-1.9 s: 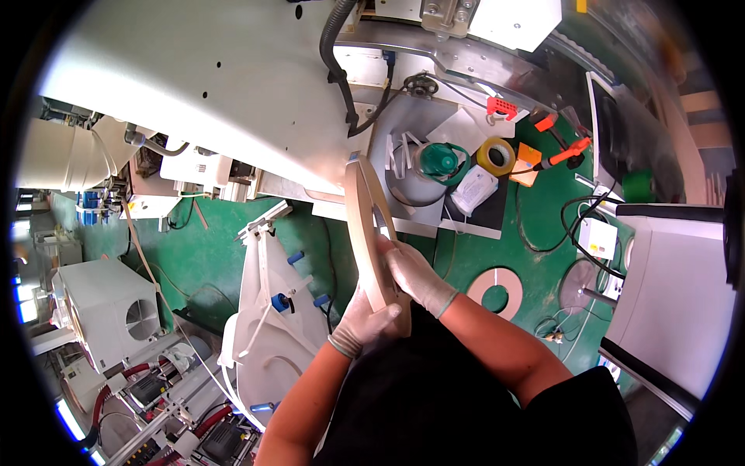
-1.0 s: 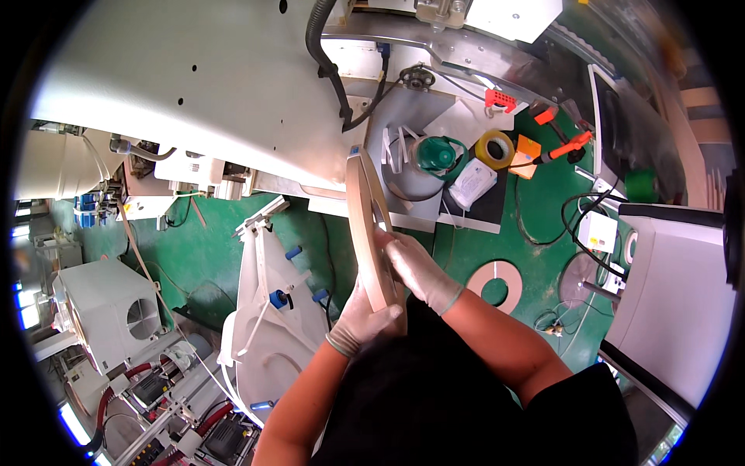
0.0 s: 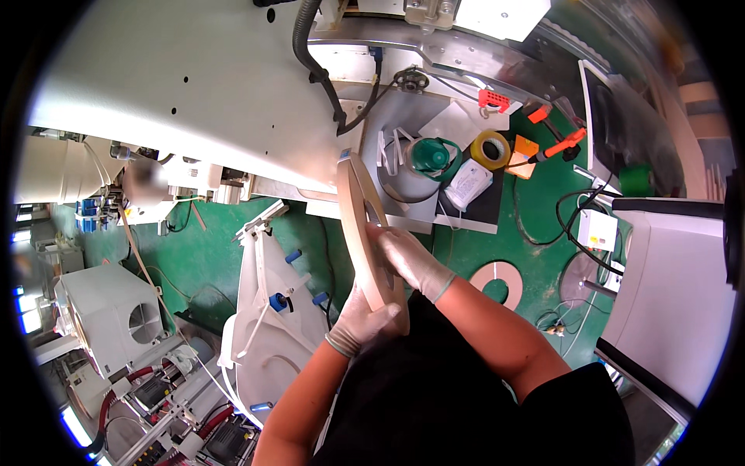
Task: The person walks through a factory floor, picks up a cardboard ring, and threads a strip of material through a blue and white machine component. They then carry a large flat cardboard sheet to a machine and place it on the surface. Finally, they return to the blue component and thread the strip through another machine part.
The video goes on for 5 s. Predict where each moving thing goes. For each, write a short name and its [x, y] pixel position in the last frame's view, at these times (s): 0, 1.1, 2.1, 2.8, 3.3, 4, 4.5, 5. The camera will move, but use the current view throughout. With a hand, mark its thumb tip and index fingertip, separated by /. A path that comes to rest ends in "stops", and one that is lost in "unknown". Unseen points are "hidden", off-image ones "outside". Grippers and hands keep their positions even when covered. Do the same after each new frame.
small dark cutter: hidden [376, 228] [371, 242] [456, 240] [464, 216] stops
white binding strap: [348, 160] [338, 185] [336, 181] [341, 175] [349, 165] [366, 164] [354, 165] [354, 169]
white binding strap: hidden hidden hidden [383, 245] [393, 236] [381, 252] [398, 166] [397, 149]
left hand: [398, 309]/[381, 263] [386, 301]/[380, 280] [367, 308]/[366, 290] [366, 301]/[363, 268] [363, 290]/[360, 260] [384, 289]/[375, 261] stops
right hand: [370, 230]/[359, 241] [356, 221]/[363, 227] [349, 227]/[349, 236] [467, 227]/[461, 234] [472, 208]/[469, 210] [373, 256]/[387, 258] [405, 172]/[401, 186] [352, 170]/[353, 176]

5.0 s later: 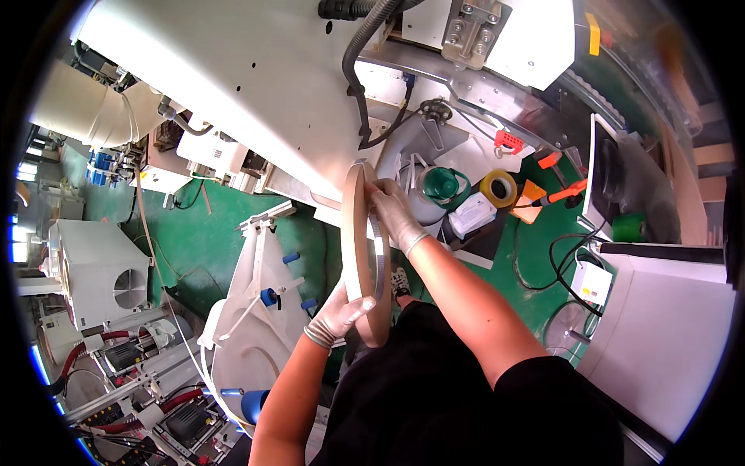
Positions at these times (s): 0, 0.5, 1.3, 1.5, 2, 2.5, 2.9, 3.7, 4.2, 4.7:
tan ring-shaped roll of edge banding: [365, 252] [374, 261] [321, 353] [311, 386] [348, 406] [362, 406] [354, 392] [325, 368] [316, 368] [308, 369]
white binding strap: [369, 183] [398, 111] hidden hidden hidden hidden hidden hidden hidden hidden
white hinged reel guard with handle: [251, 288] [251, 288] [251, 288] [251, 288] [254, 298] [262, 302] [239, 313] [215, 313] [178, 295] [162, 266]
left hand: [375, 301]/[371, 267] [389, 324]/[367, 262] [345, 359]/[329, 337] [331, 387]/[318, 372] [355, 410]/[350, 403] [353, 401]/[365, 387] [356, 398]/[362, 380] [331, 366]/[337, 355] [326, 363]/[332, 360] [309, 358]/[317, 355]
right hand: [367, 184]/[367, 190] [440, 116]/[433, 127] [358, 319]/[359, 319] [335, 327]/[337, 320] [239, 329]/[239, 319] [245, 323]/[245, 319] [229, 331]/[228, 329] [203, 327]/[207, 320] [138, 268]/[142, 268] [156, 275]/[166, 301]

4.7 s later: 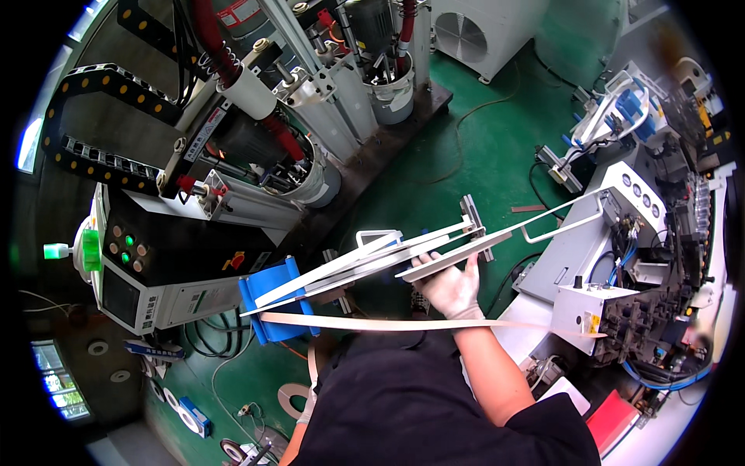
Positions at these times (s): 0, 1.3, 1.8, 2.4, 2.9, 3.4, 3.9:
tan ring-shaped roll of edge banding: [313, 373] [326, 396] [335, 397] [327, 342] [326, 331] [329, 339] [334, 351]
white hinged reel guard with handle: [489, 241] [536, 218] stops
thin dark empty roll core: hidden [417, 279] [413, 280] [439, 339] [406, 441] [410, 465] hidden
left hand: [326, 390]/[326, 385] [335, 418]/[337, 415] [331, 418]/[335, 416] [306, 364]/[308, 353] [298, 339]/[301, 330] [304, 349]/[305, 340] [338, 358]/[333, 343]
right hand: [482, 248]/[441, 249] [422, 266]/[419, 271] [419, 271]/[413, 268] [434, 330]/[438, 334] [401, 443]/[401, 442] [435, 464]/[439, 465] [375, 371]/[383, 362]

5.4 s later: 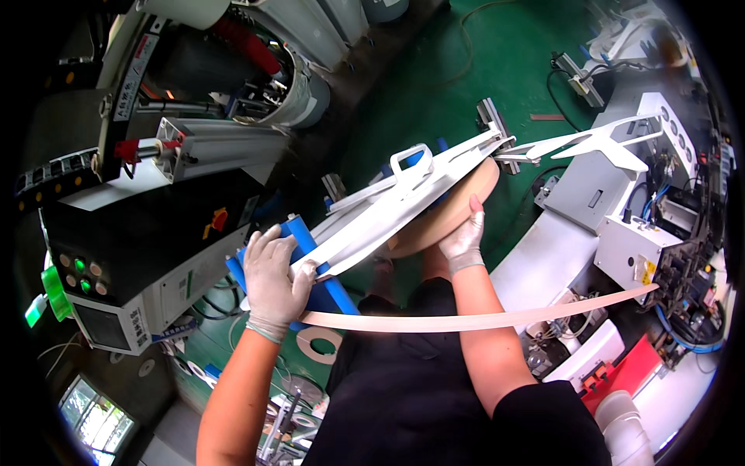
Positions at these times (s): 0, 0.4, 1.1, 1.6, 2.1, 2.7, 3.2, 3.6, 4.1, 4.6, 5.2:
tan ring-shaped roll of edge banding: [442, 212] [456, 186] [473, 171] [463, 173] [463, 175] [470, 168] [432, 199] stops
loose length of tan edge banding: [477, 322] [477, 322] [477, 322] [477, 322] [477, 322] [477, 322] [477, 322] [494, 287] [466, 336] [531, 318] [535, 273]
left hand: [305, 268]/[292, 242] [312, 265]/[292, 241] [307, 259]/[289, 241] [304, 254]/[293, 238] [307, 255]/[293, 243] [303, 259]/[289, 243] [297, 257]/[283, 228] [302, 303]/[279, 272] [344, 369]/[334, 366] [502, 465]/[536, 451] [275, 262]/[257, 242]
right hand: [476, 195]/[456, 182] [478, 175]/[460, 155] [476, 168]/[459, 148] [455, 158]/[448, 148] [461, 158]/[452, 147] [459, 158]/[451, 147] [484, 197]/[476, 199] [610, 168]/[594, 159] [436, 310]/[430, 287] [520, 388]/[510, 365] [506, 299]/[523, 285]

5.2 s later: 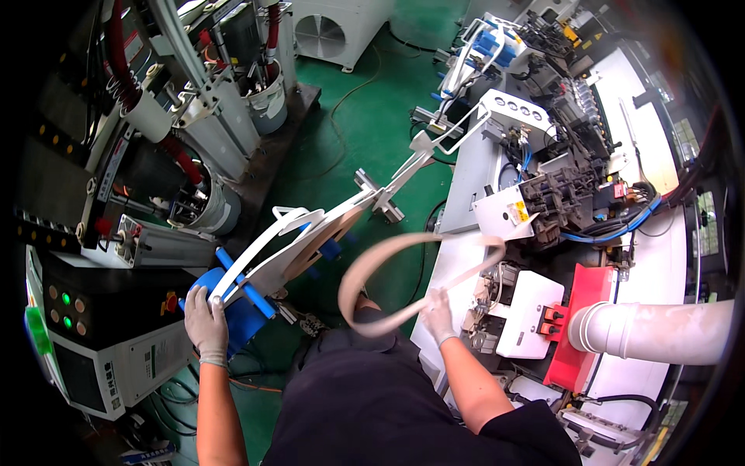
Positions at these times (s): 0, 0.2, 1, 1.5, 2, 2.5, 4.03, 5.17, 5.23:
tan ring-shaped roll of edge banding: [322, 242] [322, 242] [322, 242] [322, 242] [322, 242] [322, 242] [322, 242] [311, 258] [311, 265]
white hinged reel guard with handle: [424, 148] [424, 148] [417, 154] [355, 201] [366, 218] [375, 241] [316, 244] stops
left hand: [216, 300]/[203, 290] [215, 300]/[203, 292] [219, 306]/[204, 293] [227, 310]/[206, 283] [231, 311]/[205, 284] [234, 318]/[203, 283] [227, 307]/[200, 280] [224, 303]/[194, 274] [220, 299]/[188, 275]
right hand: [422, 306]/[431, 290] [406, 317]/[412, 305] [424, 141]/[417, 156] [322, 243]/[315, 250] [283, 294]/[281, 295] [282, 285]/[282, 285] [365, 209]/[364, 225] [308, 229]/[306, 235] [292, 261]/[289, 261]

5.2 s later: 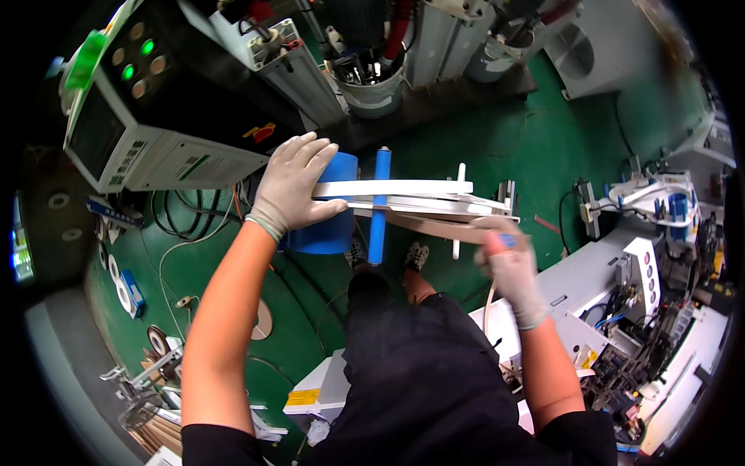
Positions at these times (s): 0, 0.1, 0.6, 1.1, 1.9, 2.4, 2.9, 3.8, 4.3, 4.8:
left hand: [335, 199]/[334, 144] [339, 195]/[329, 140] [356, 279]/[365, 277] [368, 235]/[378, 234] [335, 206]/[348, 208] [363, 230]/[360, 209] [347, 230]/[344, 211] [326, 202]/[334, 203] [342, 226]/[344, 214] [336, 208]/[348, 205]
right hand: [492, 229]/[479, 228] [450, 238]/[442, 231] [408, 220]/[397, 217] [389, 238]/[394, 229] [368, 262]/[372, 258] [370, 263]/[375, 260] [362, 264]/[368, 263] [364, 265]/[372, 263] [369, 230]/[375, 230] [359, 222]/[363, 223]

